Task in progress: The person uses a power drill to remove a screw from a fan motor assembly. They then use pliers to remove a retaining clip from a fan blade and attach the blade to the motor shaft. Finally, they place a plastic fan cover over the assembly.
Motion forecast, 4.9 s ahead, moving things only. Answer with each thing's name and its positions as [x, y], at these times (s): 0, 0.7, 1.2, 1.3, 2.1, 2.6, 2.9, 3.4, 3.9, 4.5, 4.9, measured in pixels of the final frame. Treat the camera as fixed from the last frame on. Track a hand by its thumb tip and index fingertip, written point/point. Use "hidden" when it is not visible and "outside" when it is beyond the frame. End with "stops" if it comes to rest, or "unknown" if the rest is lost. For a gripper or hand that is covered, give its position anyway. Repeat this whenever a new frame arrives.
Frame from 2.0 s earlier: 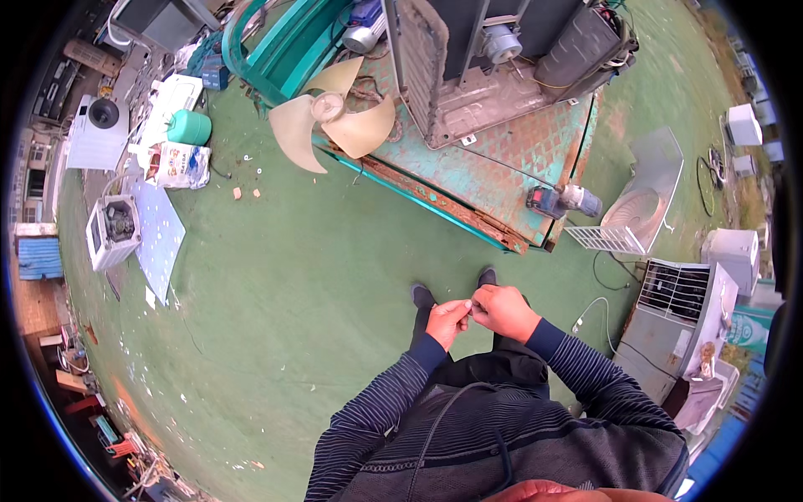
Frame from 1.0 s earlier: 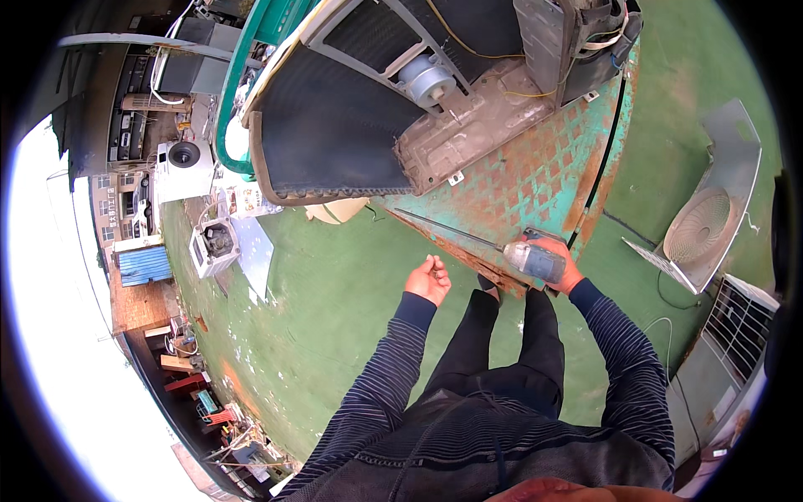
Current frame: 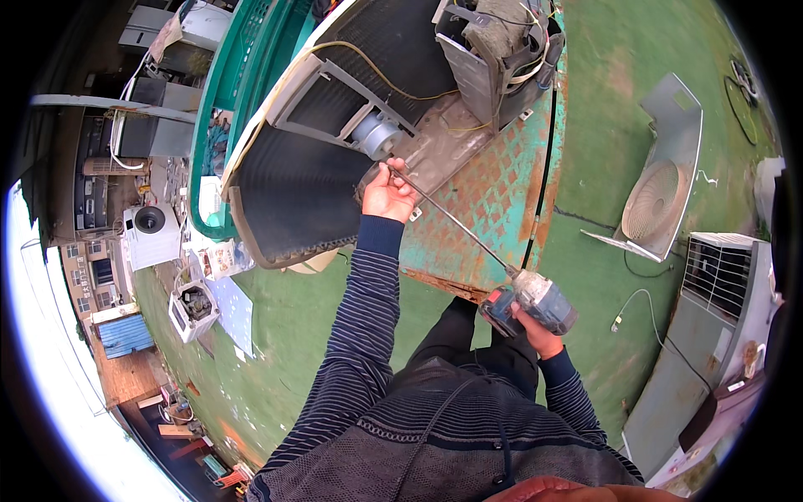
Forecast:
cordless power drill with long bit: [534, 304] [527, 285] [509, 274] [510, 274] [501, 266] [498, 263] [496, 261] [496, 260] [494, 258] [493, 256] [486, 259]
left hand: [381, 162]/[390, 161] [389, 139]/[400, 142] [388, 125]/[400, 128] [390, 123]/[402, 125] [371, 151]/[391, 168] [370, 134]/[394, 148] stops
right hand: [514, 310]/[520, 290] [509, 289]/[507, 279] [505, 269]/[499, 258] [507, 267]/[497, 257] [494, 264]/[486, 258] unknown

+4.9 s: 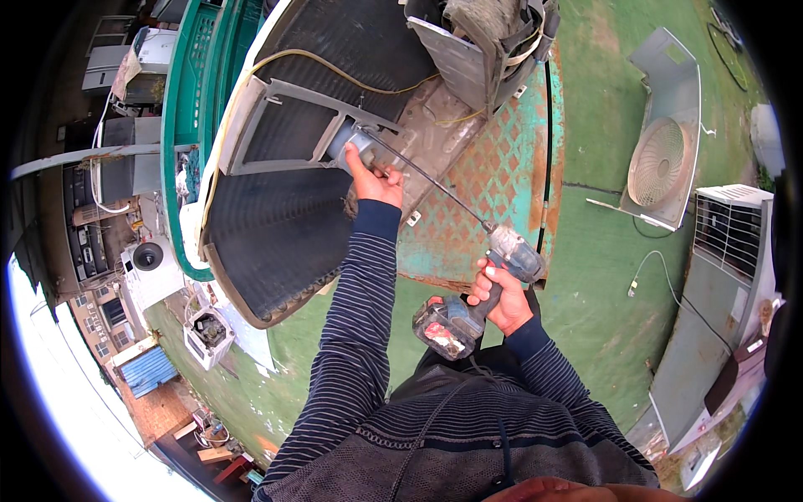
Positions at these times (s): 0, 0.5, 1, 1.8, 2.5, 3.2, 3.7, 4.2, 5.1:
cordless power drill with long bit: [501, 274] [508, 280] [508, 277] [511, 272] [537, 263] [557, 319] [562, 322] [550, 314] [502, 299]
left hand: [344, 146]/[371, 156] [343, 145]/[373, 153] [342, 144]/[371, 154] [344, 145]/[373, 148] [372, 205]/[384, 204] [350, 209]/[359, 205] [348, 219]/[356, 217] [348, 209]/[355, 205] [342, 180]/[363, 175]
right hand: [491, 270]/[482, 264] [483, 281]/[479, 276] [482, 278]/[480, 275] [488, 278]/[494, 255] [515, 268]/[516, 252] [534, 331]/[532, 314] [538, 333]/[537, 315] [533, 324]/[527, 311] [481, 306]/[478, 295]

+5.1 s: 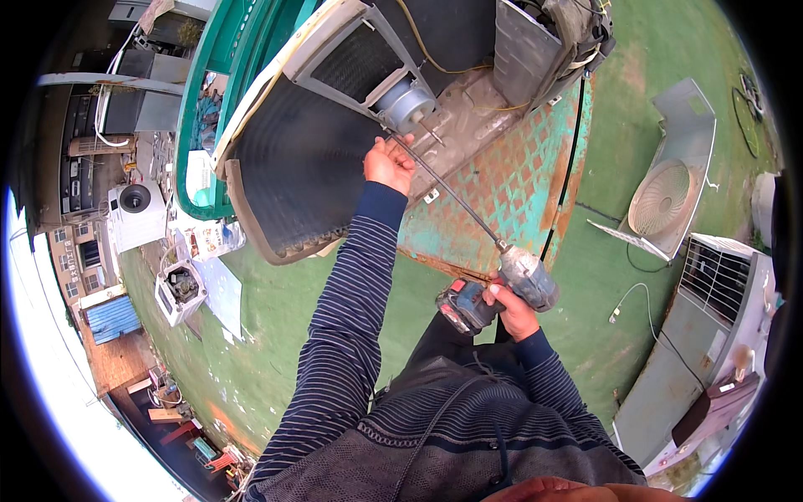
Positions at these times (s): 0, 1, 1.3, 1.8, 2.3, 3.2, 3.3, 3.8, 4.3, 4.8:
cordless power drill with long bit: [516, 284] [514, 279] [512, 278] [501, 281] [507, 277] [506, 272] [505, 277] [512, 269] [578, 315] [599, 306]
left hand: [377, 138]/[399, 138] [388, 114]/[421, 115] [389, 114]/[424, 116] [388, 115]/[420, 115] [373, 130]/[382, 129] [351, 107]/[347, 104] [353, 112]/[347, 104] [373, 159]/[386, 158] [406, 130]/[415, 135] [461, 222]/[472, 229]
right hand: [495, 287]/[491, 277] [492, 282]/[488, 272] [490, 280]/[487, 271] [478, 284]/[478, 275] [483, 281]/[486, 266] [481, 276]/[486, 261] [481, 278]/[488, 259] [490, 274]/[492, 253] [560, 319]/[567, 296] [582, 311]/[588, 297]

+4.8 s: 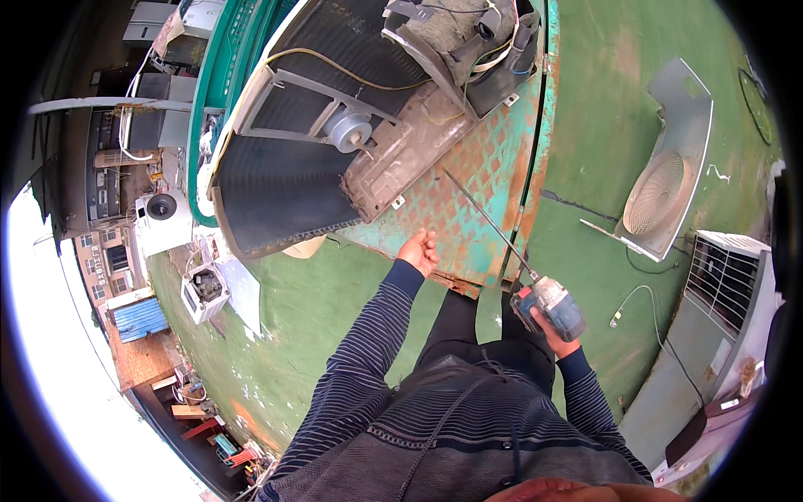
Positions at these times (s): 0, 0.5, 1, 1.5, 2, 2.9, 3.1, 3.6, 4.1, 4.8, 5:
cordless power drill with long bit: [552, 309] [573, 328] [605, 404] [634, 408] [685, 414] hidden hidden hidden hidden hidden hidden
left hand: [419, 227]/[429, 233] [460, 264]/[468, 274] [426, 292]/[433, 298] [433, 308]/[439, 310] [580, 298]/[583, 291] [732, 272]/[731, 276] [725, 273]/[724, 274] [749, 291]/[748, 288] [756, 277]/[756, 274] [542, 321]/[540, 321] [508, 382]/[510, 381]
right hand: [532, 314]/[541, 299] [567, 319]/[572, 313] [600, 374]/[608, 370] [618, 376]/[622, 370] [665, 403]/[670, 387] unknown

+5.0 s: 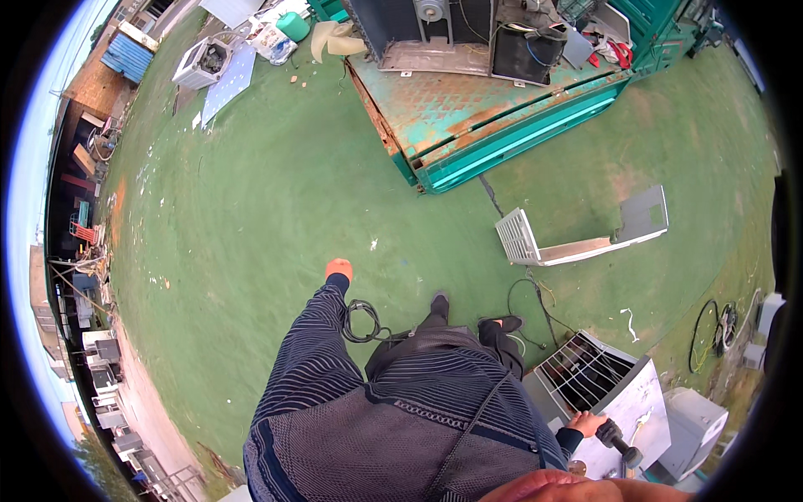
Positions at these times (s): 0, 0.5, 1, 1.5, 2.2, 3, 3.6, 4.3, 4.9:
beige three-blade fan with motor: [334, 39] [334, 39] [334, 39] [334, 39] [372, 39] [292, 85] [373, 167] [443, 367] [434, 177]
left hand: [360, 259]/[361, 262] [334, 326]/[336, 327] [287, 270]/[289, 272] [341, 66]/[347, 76] [372, 52]/[376, 55] [286, 94]/[296, 99] [380, 155]/[391, 176] [439, 355]/[449, 353] [426, 193]/[437, 196]
right hand: [609, 420]/[596, 418] [499, 279]/[505, 279] [413, 178]/[421, 183] [426, 206]/[429, 216] [327, 216]/[327, 224] [346, 238]/[347, 242] [328, 292]/[327, 291] [345, 360]/[346, 356] [405, 368]/[401, 368]

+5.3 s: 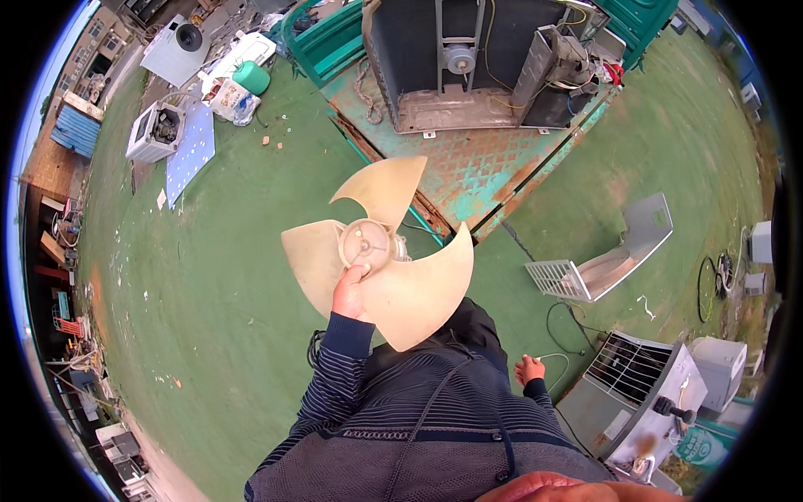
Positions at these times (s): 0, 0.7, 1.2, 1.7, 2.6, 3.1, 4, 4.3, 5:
beige three-blade fan with motor: [365, 246] [190, 176] [176, 114] [216, 41] outside outside outside outside outside
left hand: [363, 265]/[376, 252] [190, 212]/[205, 204] [180, 145]/[185, 143] [211, 63]/[217, 59] outside outside outside outside outside
right hand: [524, 355]/[521, 358] [444, 229]/[446, 233] [207, 114]/[222, 109] [224, 56]/[239, 63] outside outside outside outside/[506, 1] [524, 15]/[524, 15]

